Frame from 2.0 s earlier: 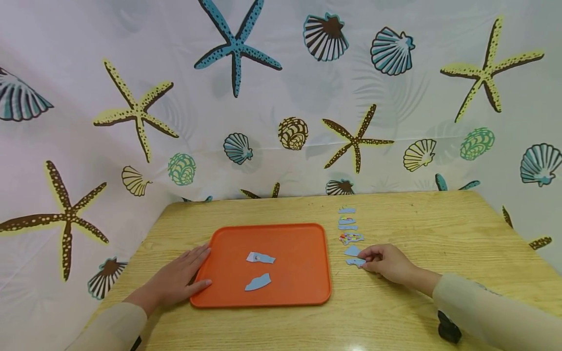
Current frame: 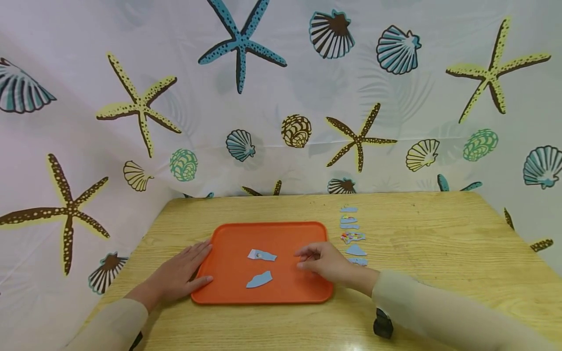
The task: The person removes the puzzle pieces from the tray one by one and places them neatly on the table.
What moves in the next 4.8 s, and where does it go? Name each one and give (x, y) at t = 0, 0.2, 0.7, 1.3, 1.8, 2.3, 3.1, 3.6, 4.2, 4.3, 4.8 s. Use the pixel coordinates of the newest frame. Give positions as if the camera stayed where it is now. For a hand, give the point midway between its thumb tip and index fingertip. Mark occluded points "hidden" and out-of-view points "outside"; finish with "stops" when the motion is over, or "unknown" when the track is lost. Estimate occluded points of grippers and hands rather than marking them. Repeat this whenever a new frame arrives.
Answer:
light blue tapered puzzle piece: (260, 280) (260, 280) (260, 280) (260, 280) (260, 280) (259, 280) (259, 277) (266, 275) (280, 270) (283, 268) (306, 254)
right hand: (280, 252) (271, 255) (257, 264) (254, 267) (253, 268) (254, 268) (255, 265) (261, 263) (273, 260) (276, 258) (297, 247)

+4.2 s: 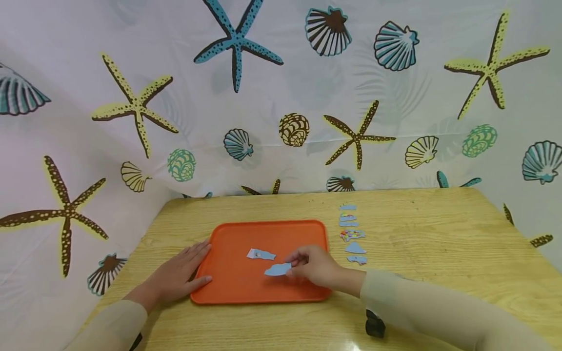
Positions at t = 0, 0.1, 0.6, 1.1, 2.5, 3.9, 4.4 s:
light blue tapered puzzle piece: (278, 269) (282, 268) (305, 253) (325, 250) (359, 268) (358, 272) (357, 273)
right hand: (271, 259) (274, 257) (295, 246) (313, 244) (343, 258) stops

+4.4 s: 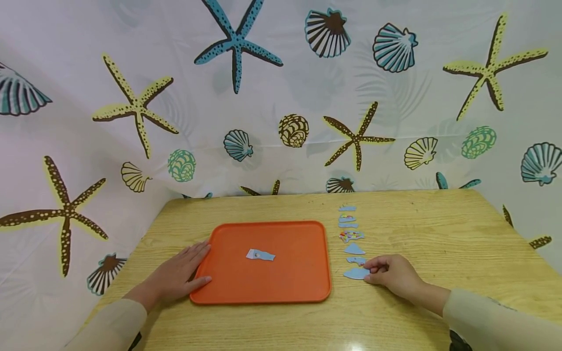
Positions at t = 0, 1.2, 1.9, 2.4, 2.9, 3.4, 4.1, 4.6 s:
right hand: (340, 262) (337, 257) (309, 244) (280, 244) (260, 246) (255, 247) stops

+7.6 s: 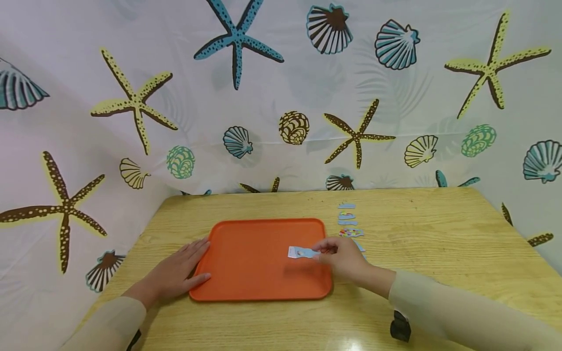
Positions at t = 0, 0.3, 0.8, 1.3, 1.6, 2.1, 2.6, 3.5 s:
blue and white oblong puzzle piece: (303, 253) (317, 254) (339, 262) (353, 272) (358, 279) (358, 286) stops
right hand: (295, 246) (308, 247) (327, 256) (340, 263) (344, 269) (345, 273) stops

